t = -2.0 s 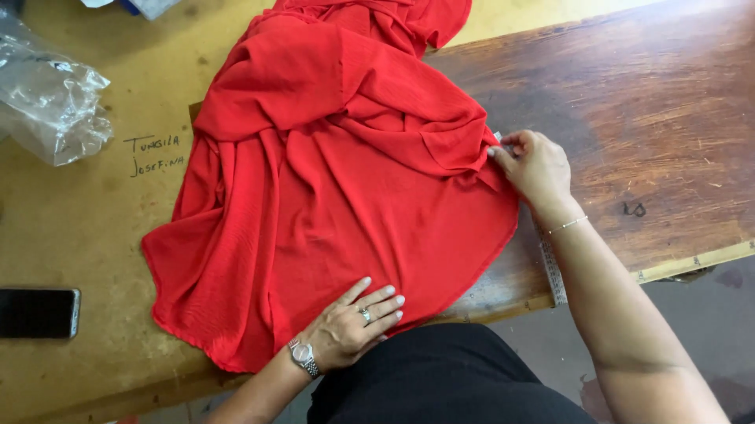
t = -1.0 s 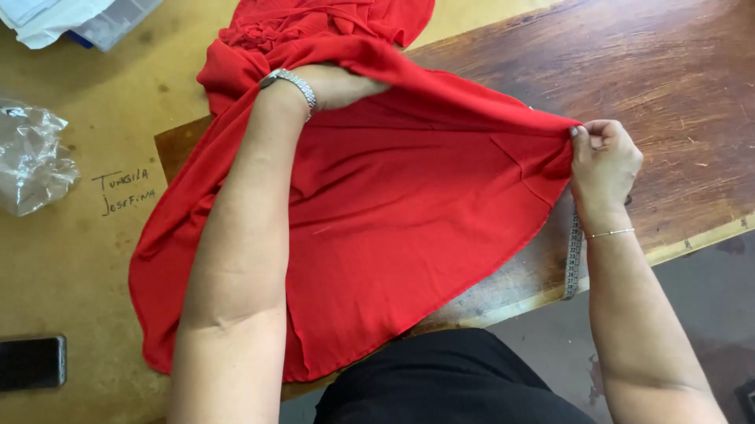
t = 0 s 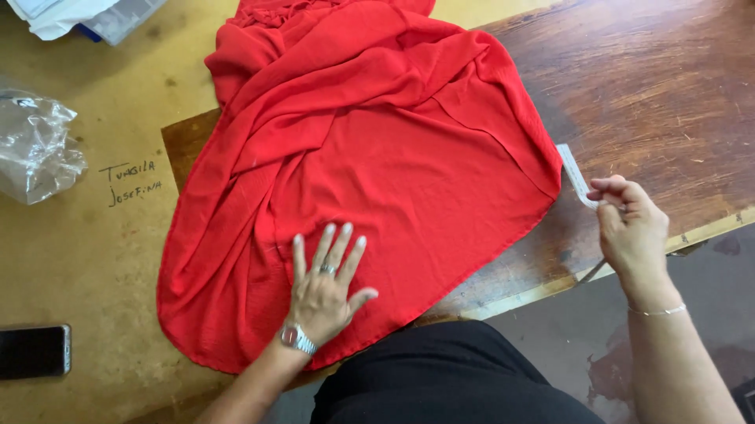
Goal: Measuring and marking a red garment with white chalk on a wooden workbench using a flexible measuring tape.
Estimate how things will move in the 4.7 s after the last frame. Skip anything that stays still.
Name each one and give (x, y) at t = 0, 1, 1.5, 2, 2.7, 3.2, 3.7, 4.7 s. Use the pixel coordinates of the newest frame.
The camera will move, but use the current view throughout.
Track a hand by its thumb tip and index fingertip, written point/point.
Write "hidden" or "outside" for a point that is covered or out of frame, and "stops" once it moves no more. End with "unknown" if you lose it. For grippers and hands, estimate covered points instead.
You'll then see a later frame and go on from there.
white measuring tape: (582, 188) (465, 272) (455, 256) (448, 245) stops
small tailor's chalk: (532, 201) (518, 278) (514, 278) (502, 265) (497, 266) (502, 248) (390, 186) (446, 182)
left hand: (378, 292)/(362, 240) (423, 227)/(415, 225) (410, 192)/(398, 188) (406, 185)/(394, 184) (407, 189)/(398, 168) (444, 238)/(407, 197) stops
right hand: (609, 202)/(595, 185) (498, 310)/(501, 293) (490, 294)/(499, 289) (482, 286)/(490, 284) (482, 286)/(489, 283) (493, 269)/(493, 261) (396, 177)/(394, 181) (452, 198)/(446, 180)

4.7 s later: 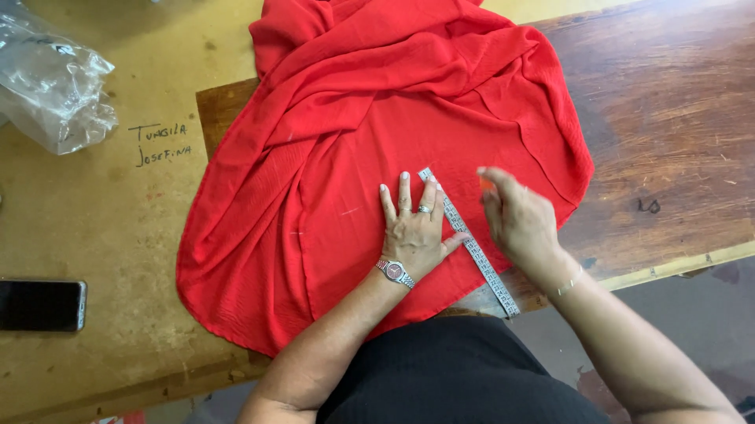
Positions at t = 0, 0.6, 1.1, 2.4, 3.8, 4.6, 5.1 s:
red garment: (372, 165) (371, 179) (319, 194) (345, 182) (343, 186) (351, 176) (351, 172)
white measuring tape: (472, 246) (486, 236) (661, 250) (552, 121) (612, 257) (596, 141) (608, 148)
left hand: (467, 234)/(438, 187) (359, 272)/(323, 227) (255, 305)/(211, 269) (440, 161)/(427, 121) (485, 248)/(489, 247) (478, 184)/(463, 133) (496, 306)/(496, 242)
right hand: (487, 193)/(484, 175) (506, 260)/(505, 246) (698, 197)/(720, 187) (546, 135)/(556, 126) (613, 134)/(623, 137) (569, 179)/(575, 168) (596, 180)/(598, 177)

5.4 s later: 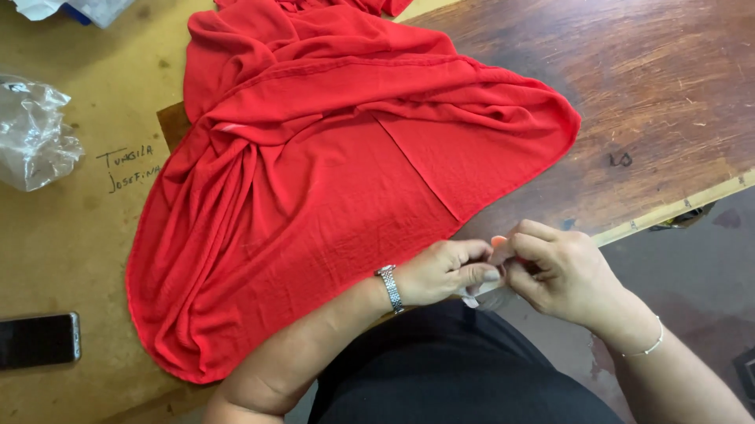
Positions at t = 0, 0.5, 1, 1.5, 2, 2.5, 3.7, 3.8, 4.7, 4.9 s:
white measuring tape: (486, 289) (501, 276) (440, 212) (437, 204) (430, 198) (430, 196) (441, 213) stops
small tailor's chalk: (499, 241) (536, 246) (491, 231) (486, 231) (480, 223) (479, 223) (400, 143) (380, 135) hidden hidden
left hand: (498, 274)/(496, 276) (473, 276)/(475, 279) (397, 168)/(392, 160) (399, 151)/(394, 131) (391, 144)/(384, 127) (393, 147)/(387, 129) (423, 185)/(394, 151) stops
right hand: (506, 261)/(510, 269) (531, 273)/(527, 267) (479, 250)/(479, 241) (473, 248)/(474, 244) (464, 243)/(468, 236) (463, 243)/(467, 235) (411, 142)/(407, 136) (388, 128)/(385, 128) (378, 123)/(381, 130) (378, 123)/(380, 129)

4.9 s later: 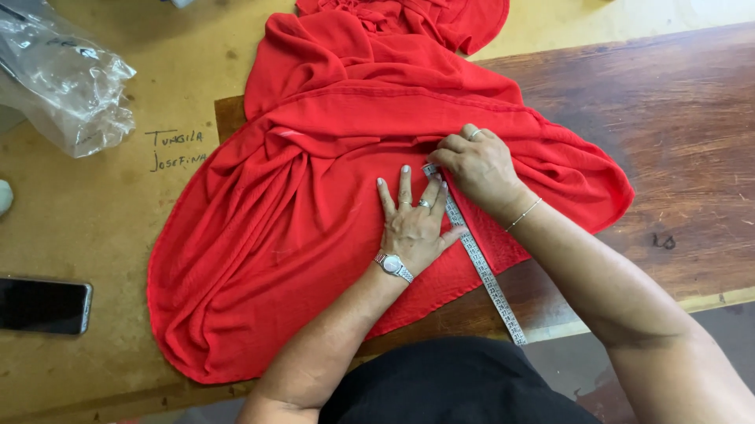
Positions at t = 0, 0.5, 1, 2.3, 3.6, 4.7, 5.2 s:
red garment: (360, 188) (360, 188) (360, 188) (335, 212) (389, 190) (406, 151) (415, 168)
white measuring tape: (477, 257) (477, 258) (472, 247) (548, 257) (601, 190) (599, 215) (496, 266)
small tailor's chalk: hidden (415, 171) (498, 243) hidden (584, 212) (579, 53) (542, 157)
left hand: (469, 229)/(444, 186) (467, 229)/(442, 191) (465, 226)/(446, 184) (353, 184)/(316, 187) (337, 340)/(309, 280) (386, 138)/(374, 92) (480, 284)/(510, 247)
right hand: (437, 158)/(436, 164) (423, 168)/(427, 171) (474, 274)/(483, 253) (525, 103)/(530, 101) (561, 252)/(575, 213) (568, 83)/(567, 57) (521, 314)/(494, 313)

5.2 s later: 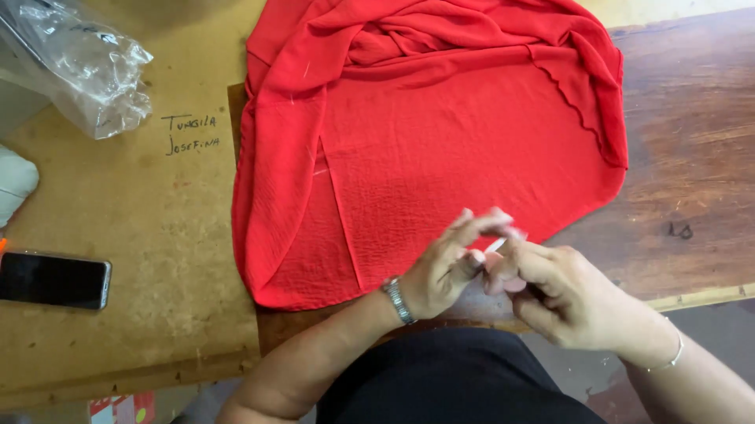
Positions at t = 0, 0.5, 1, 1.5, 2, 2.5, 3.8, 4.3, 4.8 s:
white measuring tape: (495, 245) (451, 253) (419, 249) (413, 249) (414, 250) (414, 252) (412, 252) (410, 245) (409, 244)
small tailor's chalk: (548, 141) (496, 272) (453, 294) (446, 305) (444, 309) (444, 317) (388, 157) (380, 157) (377, 157)
left hand: (478, 260)/(511, 227) (408, 210)/(419, 203) (384, 148)/(392, 123) (415, 264)/(416, 246) (421, 273)/(414, 243) (429, 274)/(411, 248) (430, 287)/(402, 195) stops
right hand: (520, 293)/(492, 291) (488, 302)/(487, 295) (446, 325)/(440, 312) (437, 336)/(432, 322) (428, 342)/(426, 323) (437, 353)/(440, 335) (396, 151)/(397, 153) (392, 155)/(389, 158) (386, 157)/(383, 157)

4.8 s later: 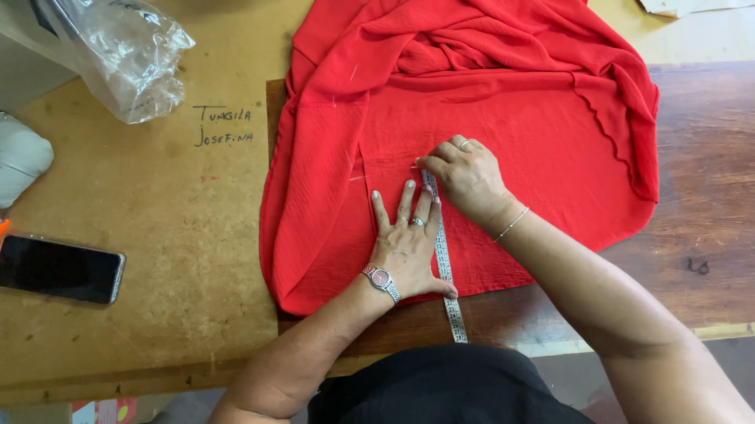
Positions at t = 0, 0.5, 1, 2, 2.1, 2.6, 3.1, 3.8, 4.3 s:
white measuring tape: (444, 256) (443, 257) (444, 259) (443, 271) (463, 302) (546, 295) (538, 263) (528, 258) (524, 252)
small tailor's chalk: (416, 165) (400, 167) (379, 170) (479, 282) (491, 293) (613, 318) hidden hidden (564, 289)
left hand: (459, 298)/(437, 202) (458, 298)/(437, 204) (462, 300)/(438, 210) (430, 245)/(459, 223) (442, 299)/(487, 278) (508, 251)/(519, 244) (544, 250)/(542, 229) (533, 264)/(537, 232) (530, 236)/(524, 202)
right hand: (427, 166)/(422, 165) (413, 172)/(407, 166) (391, 166)/(396, 171) (459, 312)/(464, 298) (458, 329)/(465, 307) (583, 331)/(593, 327) (549, 290)/(553, 286) (543, 302)/(545, 295) (537, 304)/(541, 297)

